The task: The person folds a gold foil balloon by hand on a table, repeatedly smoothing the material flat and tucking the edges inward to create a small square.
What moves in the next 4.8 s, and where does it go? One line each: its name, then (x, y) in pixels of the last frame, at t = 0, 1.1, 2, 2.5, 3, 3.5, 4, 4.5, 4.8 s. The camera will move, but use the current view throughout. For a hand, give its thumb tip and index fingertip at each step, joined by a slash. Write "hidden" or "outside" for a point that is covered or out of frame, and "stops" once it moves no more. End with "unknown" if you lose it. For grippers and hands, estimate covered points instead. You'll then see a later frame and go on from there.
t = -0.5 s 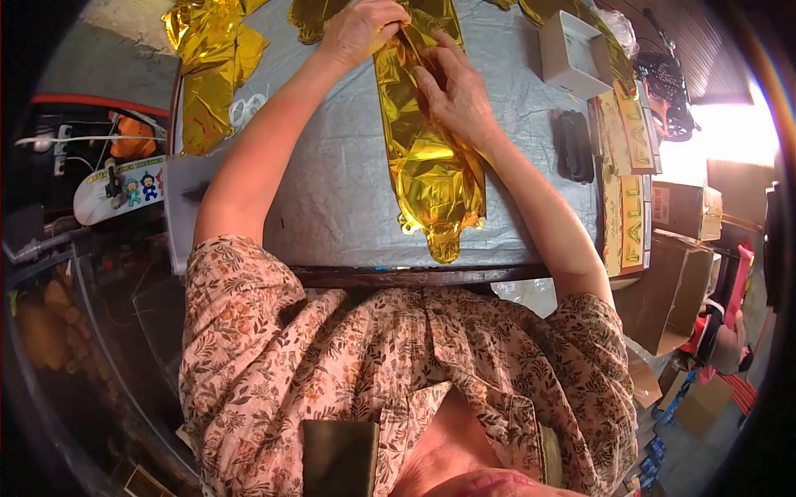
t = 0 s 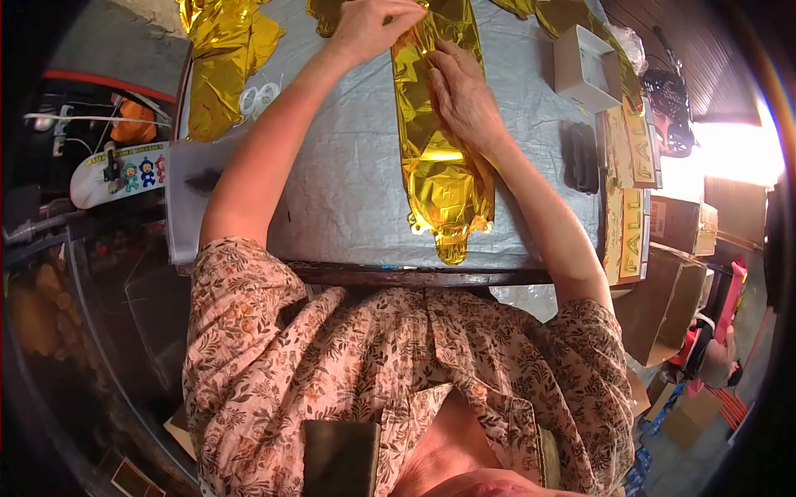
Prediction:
gold foil balloon: (439, 127) (443, 135) (447, 143) (446, 135) (449, 137) (450, 131) (446, 61) (442, 56) (439, 58)
left hand: (412, 13)/(416, 4) (434, 48)/(443, 36) (450, 74)/(439, 53) (447, 70)/(438, 49) (388, 119)/(414, 104) (435, 121)/(463, 88) (419, 97)/(432, 66) (408, 73)/(396, 70) (407, 77)/(394, 75)
right hand: (434, 72)/(433, 52) (432, 72)/(432, 47) (479, 230)/(468, 177) (503, 102)/(478, 87) (493, 107)/(475, 94) (494, 107)/(476, 93) (481, 87)/(481, 73) (476, 73)/(477, 63) (478, 74)/(482, 73)

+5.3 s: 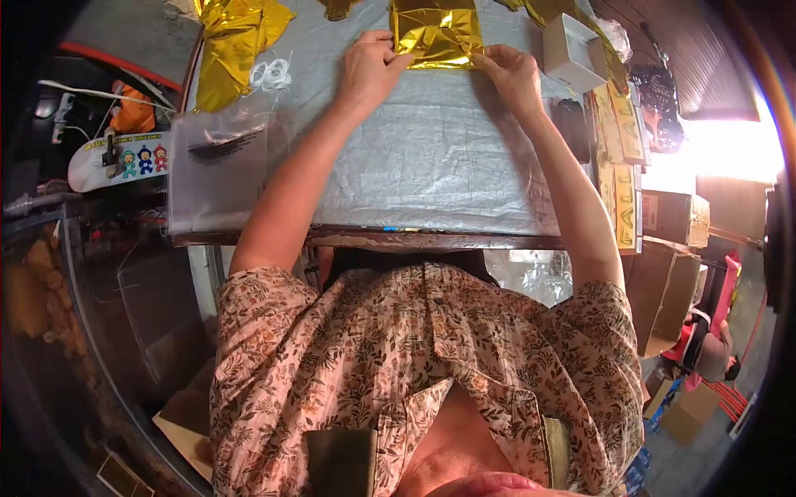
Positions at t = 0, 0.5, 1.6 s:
left hand: (410, 58)/(396, 59) (408, 57)/(391, 63) (446, 42)/(462, 24)
right hand: (473, 57)/(479, 58) (472, 65)/(489, 65) (453, 75)/(467, 39)

